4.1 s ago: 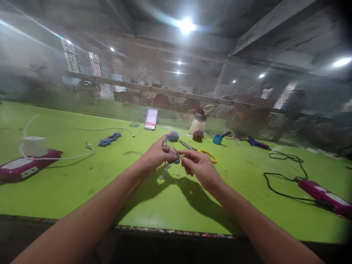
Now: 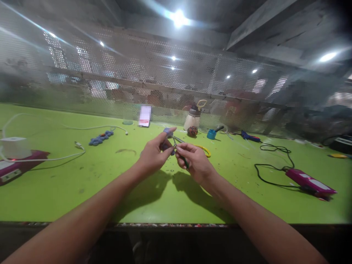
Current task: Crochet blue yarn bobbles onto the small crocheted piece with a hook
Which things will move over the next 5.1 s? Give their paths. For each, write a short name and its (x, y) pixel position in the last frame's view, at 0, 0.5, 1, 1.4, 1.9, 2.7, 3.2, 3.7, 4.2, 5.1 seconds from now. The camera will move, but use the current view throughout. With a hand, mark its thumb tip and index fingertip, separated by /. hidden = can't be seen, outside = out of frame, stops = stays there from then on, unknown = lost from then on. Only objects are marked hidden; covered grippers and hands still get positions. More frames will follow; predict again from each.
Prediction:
small blue crocheted piece: (170, 150) (162, 147) (166, 153) (167, 155) (169, 150) (160, 148) (168, 159) (168, 156) (170, 153) (171, 157)
green-handled crochet hook: (183, 158) (184, 147) (181, 150) (181, 157) (183, 159) (182, 150) (181, 152) (183, 158) (186, 155) (183, 152)
left hand: (175, 149)/(176, 129) (165, 142)/(169, 127) (172, 151)/(178, 139) (173, 153)/(177, 133) (173, 147)/(175, 131) (161, 142)/(166, 132) (175, 156)/(173, 133) (175, 155)/(169, 123) (174, 152)/(166, 124) (174, 154)/(168, 131)

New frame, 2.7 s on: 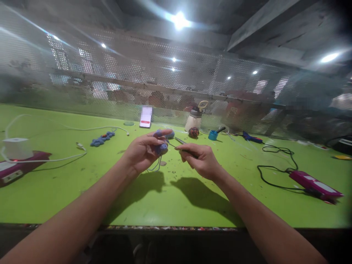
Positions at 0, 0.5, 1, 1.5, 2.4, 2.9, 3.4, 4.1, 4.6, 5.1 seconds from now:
small blue crocheted piece: (162, 149) (170, 160) (170, 158) (171, 154) (173, 158) (173, 158) (172, 157) (172, 156) (172, 157) (175, 151)
green-handled crochet hook: (184, 151) (183, 153) (185, 159) (188, 156) (185, 153) (186, 152) (187, 158) stops
left hand: (163, 143)/(168, 133) (177, 157)/(175, 134) (176, 157)/(170, 124) (176, 153)/(167, 125) (176, 155)/(170, 132) (173, 155)/(172, 133) (175, 145)/(175, 134) (176, 156)/(168, 128) (178, 157)/(170, 128) (173, 153)/(185, 134)
right hand: (181, 153)/(175, 151) (177, 151)/(175, 147) (177, 154)/(174, 149) (181, 149)/(177, 146) (176, 157)/(178, 156) (179, 156)/(180, 156) (178, 155)/(179, 155) (182, 152)/(176, 146) (182, 151)/(176, 147) (180, 149)/(176, 143)

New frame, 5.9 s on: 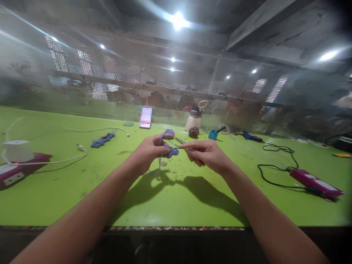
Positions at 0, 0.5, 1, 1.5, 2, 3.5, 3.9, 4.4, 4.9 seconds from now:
green-handled crochet hook: (186, 150) (187, 150) (188, 149) (187, 151) (188, 153) (185, 158) (183, 147) (185, 150) (186, 151)
right hand: (187, 153)/(179, 148) (189, 153)/(179, 149) (188, 152)/(179, 148) (188, 154)/(179, 150) (188, 155)/(179, 153) (179, 149)/(176, 148) (186, 150)/(175, 144) (183, 152)/(174, 147) (183, 152)/(176, 145)

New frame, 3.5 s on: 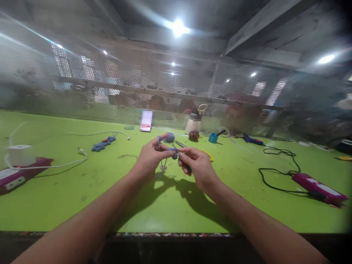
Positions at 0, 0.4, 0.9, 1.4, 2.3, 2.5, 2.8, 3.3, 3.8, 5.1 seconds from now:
green-handled crochet hook: (184, 162) (183, 151) (184, 155) (186, 155) (185, 157) (185, 156) (185, 155) stops
left hand: (178, 152)/(170, 135) (173, 149)/(169, 135) (174, 154)/(176, 144) (176, 156)/(177, 141) (174, 153)/(178, 145) (175, 154)/(177, 146) (177, 158)/(178, 147) (176, 160)/(179, 150) (175, 158)/(179, 147) (174, 152)/(173, 150)
right hand: (178, 154)/(176, 152) (185, 154)/(175, 148) (183, 157)/(174, 151) stops

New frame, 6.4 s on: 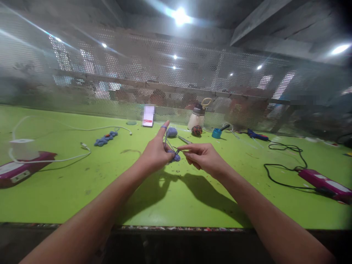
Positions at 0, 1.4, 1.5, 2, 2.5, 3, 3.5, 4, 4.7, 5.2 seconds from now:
small blue crocheted piece: (175, 157) (178, 148) (178, 148) (178, 150) (176, 152) stops
green-handled crochet hook: (187, 152) (191, 152) (190, 152) (190, 154) (190, 155) (190, 149) (190, 148) (192, 147) (191, 148) (193, 154)
left hand: (177, 155)/(168, 123) (181, 144)/(172, 126) (181, 144)/(171, 126) (181, 148)/(175, 129) (180, 148)/(174, 129) (181, 151)/(173, 127) (181, 149)/(175, 128) (180, 149)/(174, 129) (177, 148)/(178, 133) (180, 150)/(180, 135)
right hand: (183, 154)/(176, 149) (185, 146)/(181, 142) (185, 146)/(181, 143) (184, 147)/(180, 143) (183, 148)/(178, 143) (187, 151)/(182, 147) (189, 149)/(183, 147) (193, 149)/(185, 147) (193, 151)/(186, 149) (186, 150)/(181, 146)

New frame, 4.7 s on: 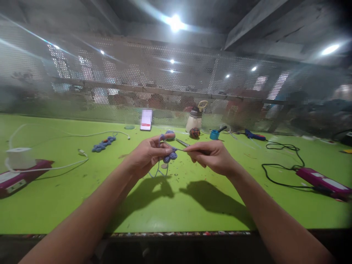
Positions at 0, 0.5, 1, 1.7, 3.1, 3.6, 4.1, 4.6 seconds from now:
green-handled crochet hook: (188, 151) (190, 157) (187, 152) (189, 160) (190, 151) (189, 155) (190, 158) (184, 154)
left hand: (174, 152)/(175, 136) (177, 153)/(177, 138) (179, 158)/(175, 133) (174, 158)/(184, 140) (174, 154)/(179, 137) (174, 155)/(181, 147) (176, 157)/(181, 149) (173, 150)/(180, 142)
right hand: (189, 154)/(183, 152) (183, 153)/(178, 149) (183, 154)/(175, 147) (180, 154)/(177, 150) (186, 151)/(179, 144) (190, 157)/(179, 156) (189, 159)/(175, 160) (179, 154)/(172, 151)

